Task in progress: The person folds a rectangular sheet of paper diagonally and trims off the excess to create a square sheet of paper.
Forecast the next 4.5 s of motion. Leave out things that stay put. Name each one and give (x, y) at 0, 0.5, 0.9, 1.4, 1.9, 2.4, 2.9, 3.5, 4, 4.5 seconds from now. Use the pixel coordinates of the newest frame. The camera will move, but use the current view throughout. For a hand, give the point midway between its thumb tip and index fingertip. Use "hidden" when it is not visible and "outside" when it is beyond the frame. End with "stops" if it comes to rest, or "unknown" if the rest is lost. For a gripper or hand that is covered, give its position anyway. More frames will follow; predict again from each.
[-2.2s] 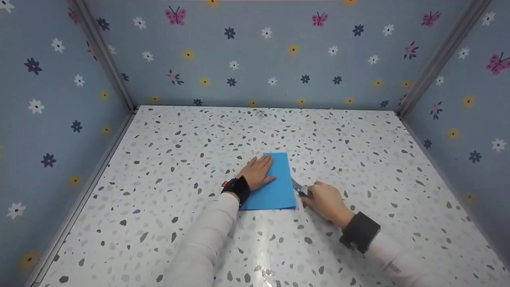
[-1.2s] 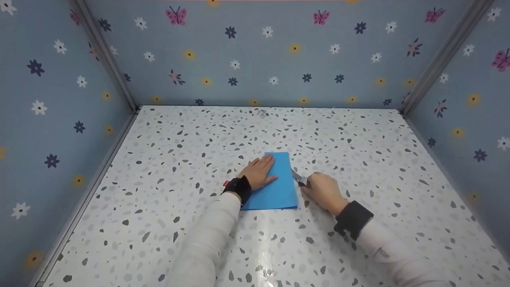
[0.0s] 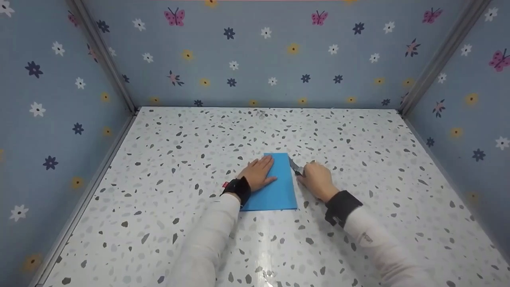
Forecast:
grey utility knife: (303, 172) (300, 169) (298, 167) (299, 166) (329, 171) (367, 176) (373, 176) (369, 170) (375, 181) (375, 181)
right hand: (296, 175) (293, 170) (292, 168) (293, 168) (322, 172) (358, 177) (366, 178) (355, 164) (287, 173) (268, 180)

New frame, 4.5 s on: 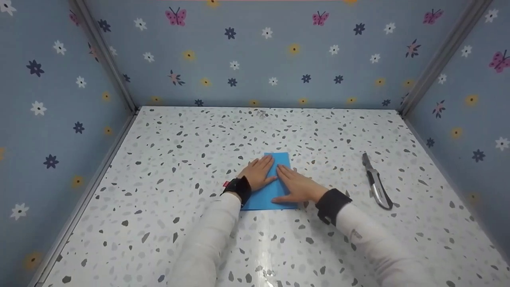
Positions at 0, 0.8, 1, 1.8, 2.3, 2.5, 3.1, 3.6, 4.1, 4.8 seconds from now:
large blue paper sheet: (256, 201) (256, 201) (256, 201) (256, 201) (256, 201) (256, 201) (256, 201) (256, 201) (256, 201) (279, 192)
narrow blue paper strip: (279, 181) (279, 181) (279, 181) (279, 180) (295, 180) (303, 180) (324, 181) stops
left hand: (269, 165) (260, 175) (258, 182) stops

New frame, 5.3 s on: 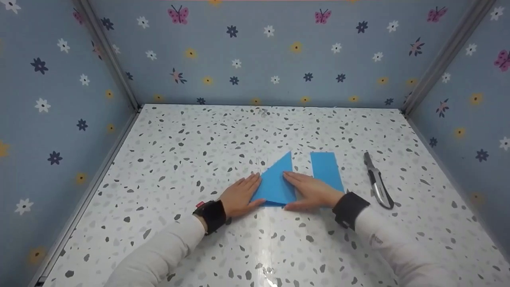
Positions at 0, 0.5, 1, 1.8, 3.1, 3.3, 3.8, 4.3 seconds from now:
large blue paper sheet: (277, 186) (277, 182) (279, 183) (282, 178) (270, 182) (270, 179) stops
right hand: (278, 187) (283, 178) (292, 168) (282, 147) (289, 155) (284, 161) (281, 174) (281, 174)

